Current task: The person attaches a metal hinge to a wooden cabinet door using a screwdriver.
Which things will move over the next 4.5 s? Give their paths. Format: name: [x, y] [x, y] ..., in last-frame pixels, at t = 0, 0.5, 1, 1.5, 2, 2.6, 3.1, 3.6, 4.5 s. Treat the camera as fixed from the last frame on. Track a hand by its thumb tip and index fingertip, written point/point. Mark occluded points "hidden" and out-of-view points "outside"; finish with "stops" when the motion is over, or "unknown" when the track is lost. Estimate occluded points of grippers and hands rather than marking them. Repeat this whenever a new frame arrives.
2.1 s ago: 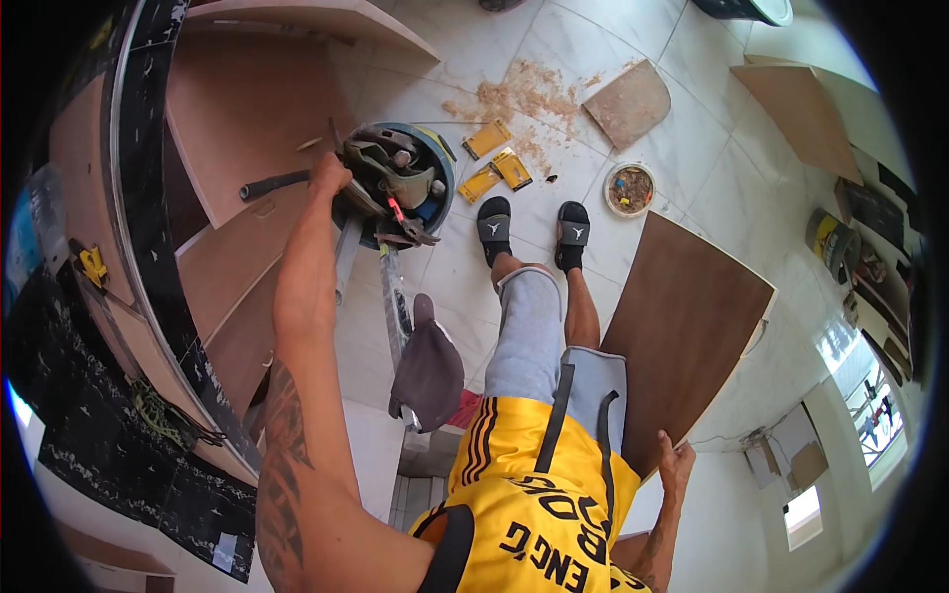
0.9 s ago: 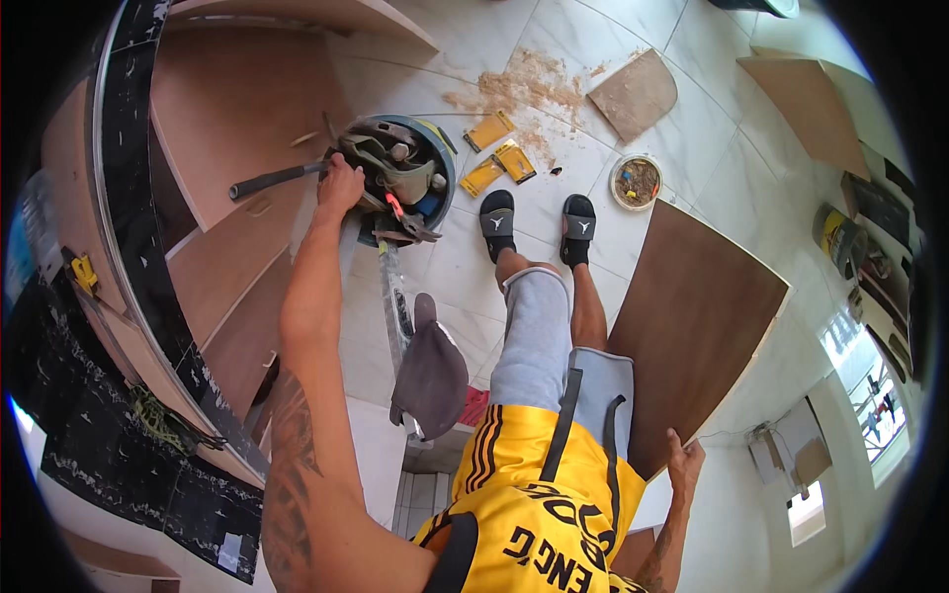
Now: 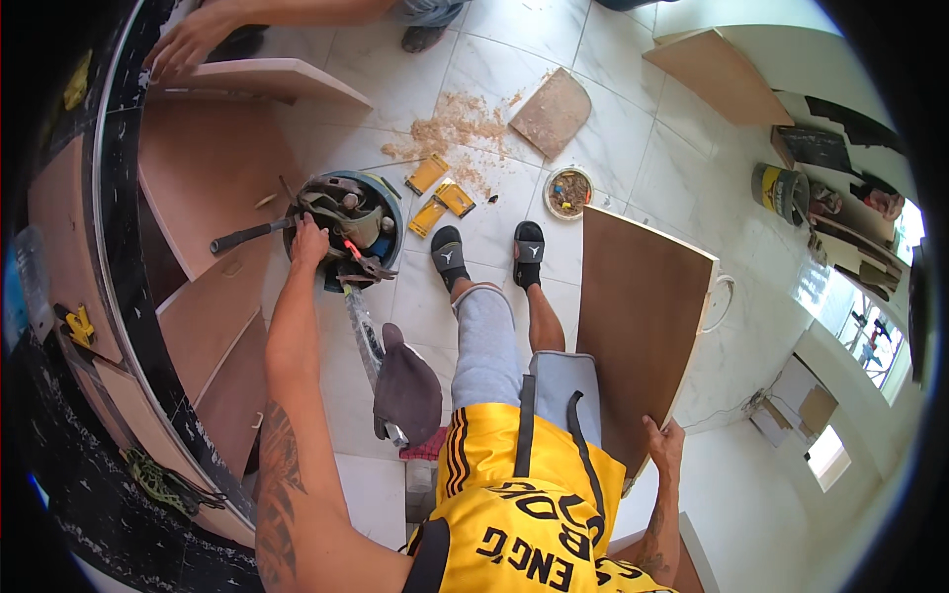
wooden cabinet door with metal hinge: [641, 329] [647, 372] [669, 413] [736, 421] [804, 373] [798, 370] [785, 360] [795, 356] [807, 378]
green-handled screwdriver: hidden hidden hidden hidden hidden hidden hidden [867, 382] [849, 357]
left hand: [324, 231]/[308, 215] [334, 262]/[326, 236] [510, 341]/[502, 325] [769, 391]/[792, 376] [803, 377]/[805, 369] [796, 380]/[795, 371] [775, 386]/[771, 379] [785, 385]/[784, 380] [803, 403]/[799, 402]
right hand: [649, 419]/[651, 414] [654, 436]/[658, 431] [657, 455]/[658, 453] [730, 438]/[729, 436] [797, 383]/[797, 380] [789, 410]/[788, 409] [814, 383]/[810, 381] [845, 366]/[842, 361] [850, 353]/[848, 349]

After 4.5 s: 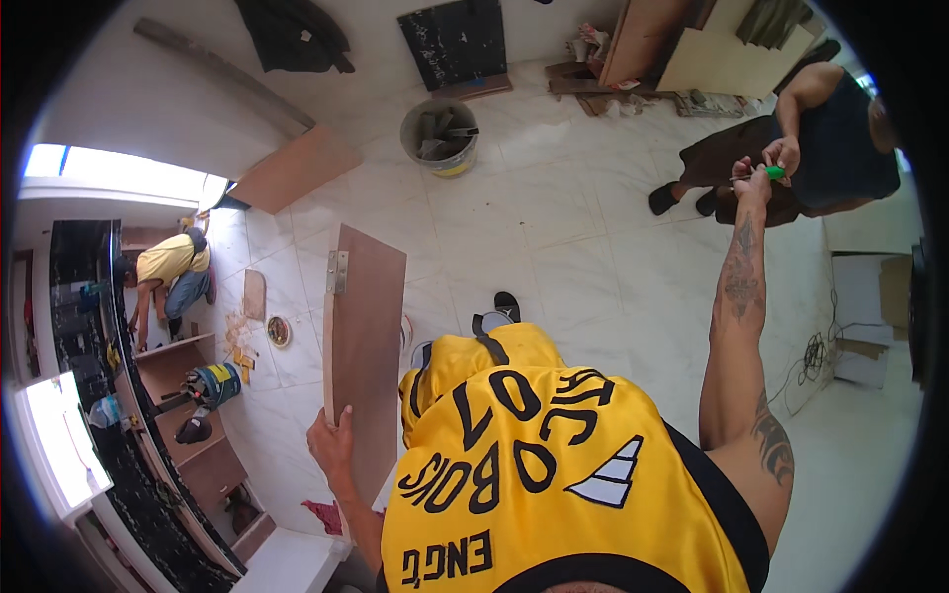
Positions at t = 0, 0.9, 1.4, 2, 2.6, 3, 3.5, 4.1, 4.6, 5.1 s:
wooden cabinet door with metal hinge: [365, 356] [289, 395] [255, 358] [256, 326] [274, 331] [279, 333] [285, 334] [283, 327] stops
green-handled screwdriver: [765, 172] [445, 201] [232, 223] [218, 262] [248, 276] [258, 278] [269, 274] [269, 273] [256, 269] [247, 278]
left hand: [354, 400]/[341, 401] [292, 411]/[290, 415] [254, 381]/[250, 381] [267, 345]/[262, 342] [279, 342]/[275, 340] [282, 341]/[279, 339] [285, 338]/[280, 337] [280, 326]/[271, 321] [282, 288]/[280, 286] [284, 288]/[281, 287]
right hand: [777, 165]/[768, 162] [484, 186]/[485, 192] [286, 223]/[294, 226] [255, 251]/[262, 251] [271, 259]/[277, 258] [277, 260]/[282, 260] [282, 260]/[287, 259] [281, 264]/[287, 263] [267, 250]/[275, 251] [255, 263]/[256, 260]

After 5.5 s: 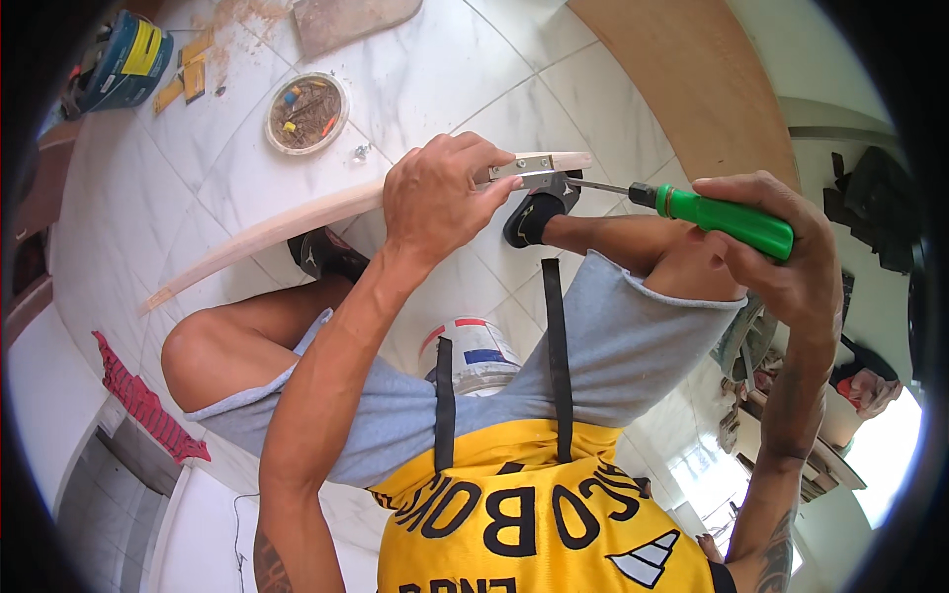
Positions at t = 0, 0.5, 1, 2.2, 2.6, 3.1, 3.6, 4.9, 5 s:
wooden cabinet door with metal hinge: [360, 199] [346, 204] [340, 207] [339, 212] [343, 210] [347, 206] [352, 205] [343, 214] [341, 217]
green-handled screwdriver: [675, 202] [613, 152] [596, 152] [588, 168] [586, 159] [584, 156] [569, 163] [566, 170] [574, 159]
right hand: [714, 235]/[699, 197] [675, 173]/[638, 138] [645, 157]/[617, 139] [609, 205]/[627, 163] [611, 170]/[639, 158] [620, 176]/[621, 137] [599, 194]/[588, 157] [592, 197]/[583, 158] [593, 169]/[608, 142]

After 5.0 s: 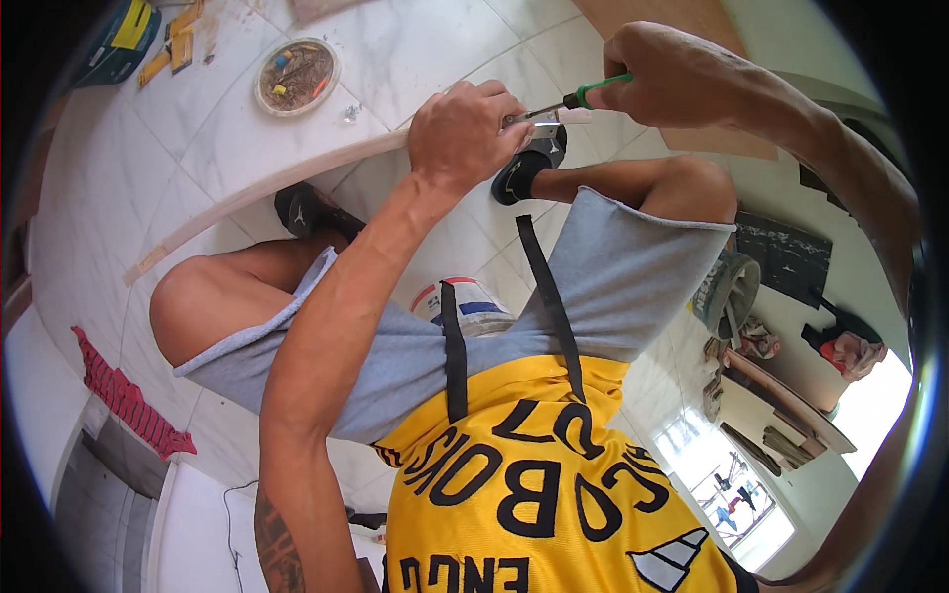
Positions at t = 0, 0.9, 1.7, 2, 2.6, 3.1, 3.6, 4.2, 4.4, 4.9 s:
wooden cabinet door with metal hinge: [350, 153] [354, 143] [355, 148] [357, 146] [387, 139] [376, 142] [363, 134] [345, 133] stops
green-handled screwdriver: [586, 96] [576, 93] [565, 96] [634, 54] [543, 100] [528, 97] [607, 90] [595, 79] [592, 77] [576, 73]
left hand: [526, 125]/[516, 116] [527, 115]/[516, 105] [521, 121]/[509, 111] [487, 140]/[491, 120] [477, 162]/[510, 136] [485, 155]/[505, 131] [488, 118]/[496, 99] [518, 100]/[507, 87] stops
right hand: [604, 104]/[615, 84] [578, 80]/[582, 61] [565, 94]/[567, 74] [666, 81]/[633, 65] [577, 151]/[545, 135] [567, 149]/[538, 134] [634, 113]/[613, 79] [631, 91]/[612, 74] [627, 85]/[605, 67] [601, 85]/[579, 65]

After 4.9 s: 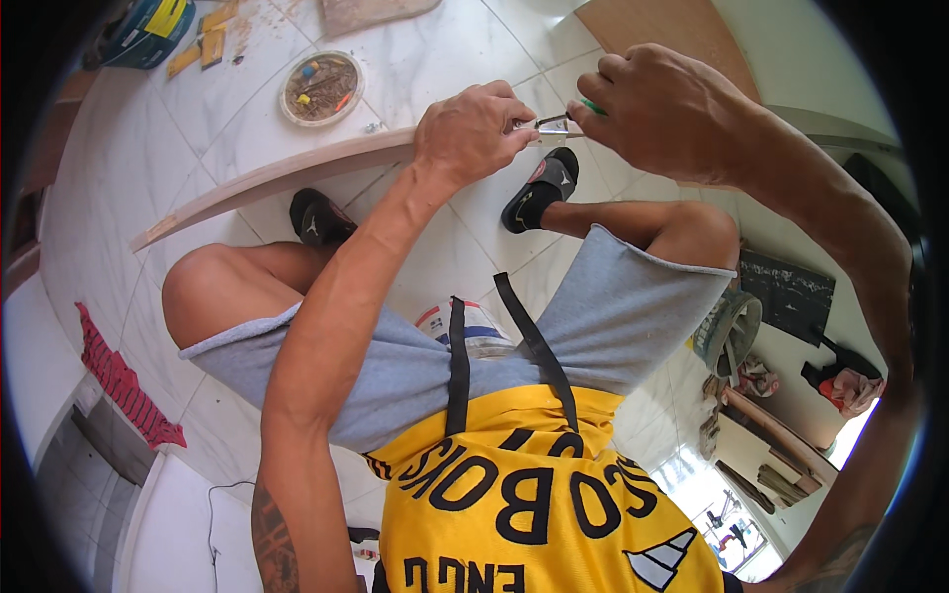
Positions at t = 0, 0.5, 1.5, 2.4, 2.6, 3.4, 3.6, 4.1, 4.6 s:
green-handled screwdriver: [587, 108] [590, 120] [619, 120] [602, 117] [609, 110] [574, 99] [574, 101] [562, 105] [563, 107]
left hand: [534, 135]/[526, 121] [540, 138]/[533, 124] [550, 131]/[552, 115] [557, 130]/[556, 117] [547, 127]/[550, 109] [503, 119]/[513, 108] stops
right hand: [610, 121]/[591, 100] [631, 125]/[613, 116] [641, 131]/[632, 116] [632, 128]/[619, 112] [630, 115]/[621, 102] [595, 111]/[585, 90] [598, 113]/[586, 92] [594, 113]/[595, 101] [595, 112]/[596, 91]

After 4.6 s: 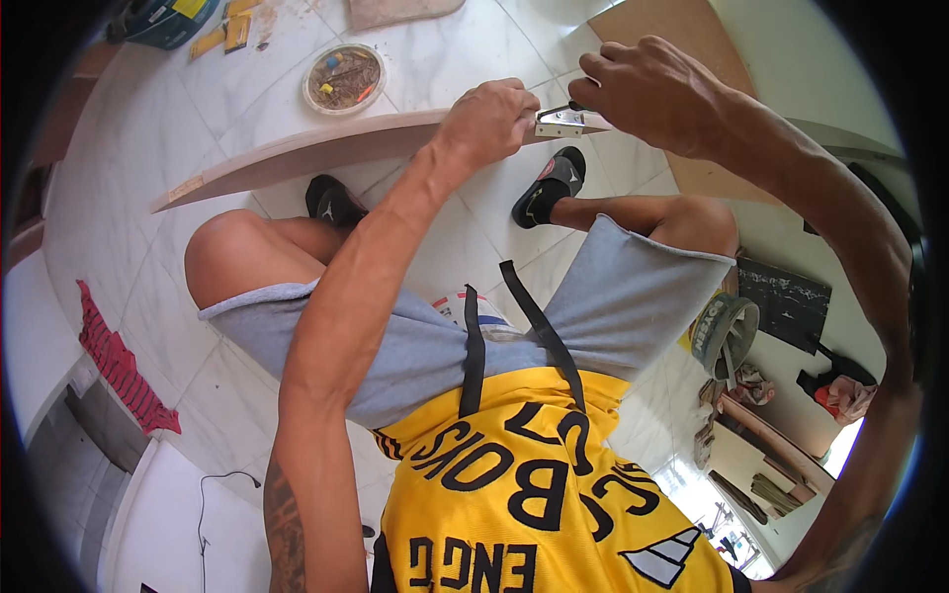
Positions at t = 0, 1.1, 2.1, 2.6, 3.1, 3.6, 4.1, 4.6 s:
wooden cabinet door with metal hinge: [378, 141] [376, 144] [384, 138] [383, 141] [383, 135] [400, 134] [416, 131] [421, 141]
green-handled screwdriver: [578, 104] [575, 114] [616, 114] [609, 116] [620, 105] [638, 124] [600, 99] [578, 113]
left hand: [523, 120]/[531, 110] [524, 124]/[531, 117] [542, 120]/[541, 109] [548, 123]/[545, 115] [537, 122]/[541, 103] [518, 144]/[530, 117] [532, 139]/[526, 116] [533, 151]/[530, 130]
right hand: [606, 109]/[608, 91] [613, 124]/[601, 105] [641, 126]/[636, 113] [645, 130]/[637, 122] [646, 114]/[619, 95] [681, 142]/[663, 140] [592, 145]/[589, 117] [570, 162]/[568, 136]

